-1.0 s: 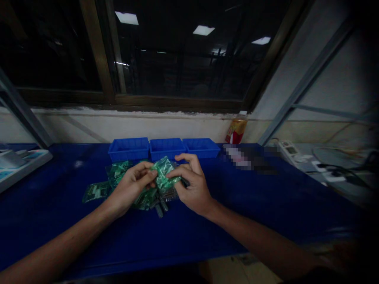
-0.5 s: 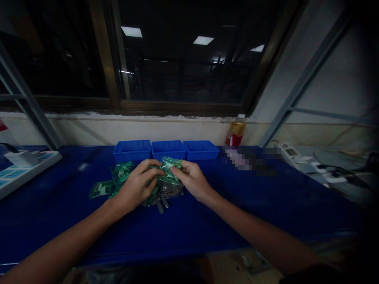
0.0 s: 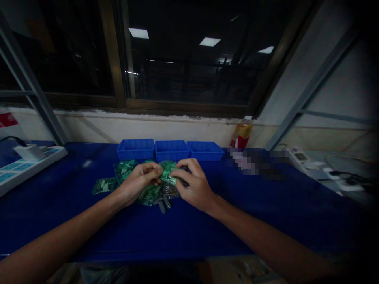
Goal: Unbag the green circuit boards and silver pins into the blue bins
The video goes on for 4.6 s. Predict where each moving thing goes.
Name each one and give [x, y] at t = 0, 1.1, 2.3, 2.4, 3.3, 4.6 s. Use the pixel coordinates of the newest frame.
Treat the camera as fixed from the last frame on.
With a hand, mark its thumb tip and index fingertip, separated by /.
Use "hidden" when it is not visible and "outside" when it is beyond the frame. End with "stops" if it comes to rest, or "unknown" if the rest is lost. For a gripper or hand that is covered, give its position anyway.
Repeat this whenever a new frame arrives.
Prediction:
small green bag of circuit boards: [168, 173] [160, 165] [174, 169] [172, 167] hidden hidden
small green bag of circuit boards: hidden hidden hidden hidden [125, 168] [167, 172]
left hand: [164, 168]/[163, 173] [158, 164]/[158, 165] [168, 183]/[175, 177] [167, 177]/[172, 173] [128, 156]/[118, 162] [161, 185]/[161, 191]
right hand: [179, 177]/[170, 175] [171, 178]/[164, 166] [175, 168]/[169, 170] [176, 169]/[171, 165] [169, 184]/[165, 174] unknown

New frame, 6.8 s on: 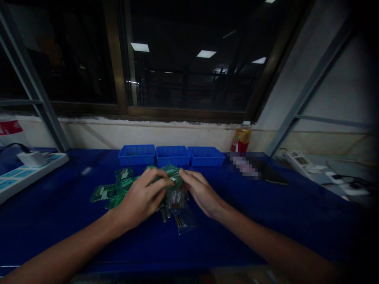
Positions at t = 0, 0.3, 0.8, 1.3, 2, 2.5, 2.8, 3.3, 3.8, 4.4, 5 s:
small green bag of circuit boards: [172, 176] [167, 174] [159, 171] [166, 174] [173, 173] [164, 167] [174, 171] [164, 170] [167, 176] [172, 177] [164, 172]
left hand: [165, 186]/[173, 182] [163, 173]/[169, 181] [156, 172]/[158, 169] [161, 170]/[168, 180] [168, 183]/[173, 181] [159, 171]/[158, 174] [169, 190]/[175, 189] [161, 173]/[163, 172] [163, 172]/[171, 182] [161, 185]/[171, 181] [161, 173]/[160, 171]
right hand: [177, 173]/[170, 181] [180, 182]/[168, 171] [174, 184]/[167, 182] [180, 181]/[169, 173] [178, 177]/[170, 172] [176, 182]/[169, 173] [176, 176]/[171, 177] [179, 185]/[167, 175] [180, 183]/[167, 173] [178, 173]/[169, 187] [181, 187]/[167, 172]

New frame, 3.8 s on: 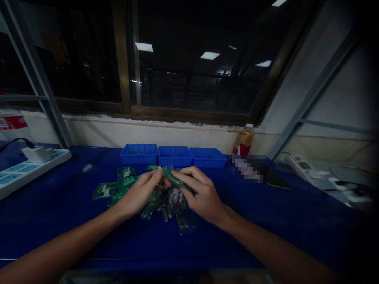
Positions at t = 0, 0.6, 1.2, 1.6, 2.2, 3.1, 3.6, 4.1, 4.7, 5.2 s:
small green bag of circuit boards: [170, 176] [175, 178] [166, 172] [179, 171] [168, 173] [137, 117] hidden hidden hidden hidden
small green bag of circuit boards: hidden hidden hidden hidden hidden hidden hidden [144, 168] [126, 171] [140, 158]
left hand: [166, 172]/[173, 182] [165, 184]/[174, 181] [164, 172]/[163, 171] [172, 189]/[177, 185] [164, 175]/[164, 172] [139, 126]/[136, 120] [129, 167]/[127, 165] [144, 167]/[145, 159] [129, 164]/[126, 166] [142, 160]/[140, 154]
right hand: [182, 184]/[170, 173] [182, 173]/[172, 187] [184, 187]/[170, 172] [181, 175]/[175, 180] [179, 180]/[171, 176] [180, 184]/[173, 166] [175, 184]/[169, 174] [175, 183]/[170, 176] [177, 180]/[173, 175] [162, 172]/[160, 174]

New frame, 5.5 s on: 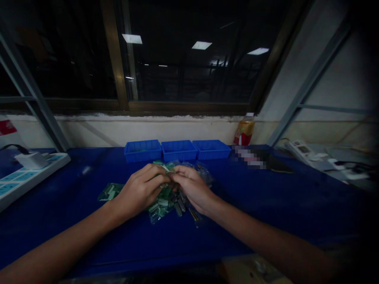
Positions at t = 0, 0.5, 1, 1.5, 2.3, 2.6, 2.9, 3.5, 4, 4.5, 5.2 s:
small green bag of circuit boards: [168, 170] [162, 171] [167, 173] [163, 172] [160, 171] [158, 165] [169, 171] [161, 166] [159, 177] [168, 174] [161, 171]
left hand: [163, 183]/[170, 181] [158, 164]/[165, 174] [162, 181]/[163, 180] [158, 167]/[160, 176] [154, 165]/[160, 178] [154, 168]/[155, 169] [163, 183]/[167, 179] [155, 171]/[155, 169] [153, 163]/[161, 175] [162, 185]/[168, 183] [156, 173]/[155, 172]
right hand: [168, 170]/[168, 174] [177, 173]/[167, 172] [171, 166]/[170, 178] [177, 177]/[162, 172] [175, 178]/[160, 172] [170, 181]/[160, 172] [173, 168]/[165, 173] [168, 177]/[164, 175] [175, 179]/[161, 171] [171, 167]/[167, 182] [169, 174]/[164, 176]

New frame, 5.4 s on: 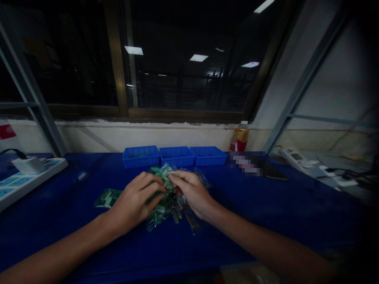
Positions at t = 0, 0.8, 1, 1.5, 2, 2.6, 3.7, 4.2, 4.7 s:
small green bag of circuit boards: [166, 175] [163, 178] [161, 173] [159, 174] [166, 172] [164, 176] [166, 173] [156, 172] [165, 172]
left hand: [162, 194]/[165, 192] [158, 189]/[163, 186] [162, 186]/[166, 184] [155, 180]/[153, 177] [157, 176]/[162, 180] [155, 182]/[159, 181] [164, 190]/[166, 184] [157, 178]/[156, 175] [162, 195]/[168, 184]
right hand: [170, 172]/[169, 184] [169, 173]/[165, 186] [170, 176]/[164, 179] [168, 178]/[162, 180] [174, 171]/[168, 175] [170, 174]/[167, 183] [171, 173]/[166, 179] [168, 184]/[160, 176] [172, 174]/[167, 177]

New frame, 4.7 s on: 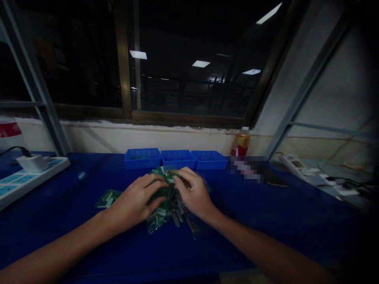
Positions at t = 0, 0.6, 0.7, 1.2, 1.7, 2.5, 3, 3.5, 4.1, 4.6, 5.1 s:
small green bag of circuit boards: [166, 175] [161, 138] [153, 152] hidden hidden hidden hidden hidden hidden hidden hidden
small green bag of circuit boards: hidden [147, 183] [147, 181] [161, 176] [163, 181] [161, 176] [163, 176] [165, 180] [161, 177] [165, 180] [159, 180]
left hand: [164, 198]/[169, 187] [150, 189]/[152, 176] [148, 186]/[151, 173] [156, 181]/[160, 173] [159, 178]/[153, 184] [158, 181]/[149, 188] [153, 169]/[157, 181] [156, 184]/[159, 183] [154, 175]/[158, 186] [155, 186]/[158, 183] [155, 173]/[155, 184]
right hand: [174, 178]/[169, 180] [165, 145]/[161, 140] [157, 153]/[155, 142] [165, 178]/[162, 175] [168, 175]/[169, 182] [169, 177]/[170, 179] [176, 176]/[168, 174] [176, 164]/[167, 181] [174, 178]/[166, 177] [170, 173]/[164, 186] [171, 187]/[157, 177]

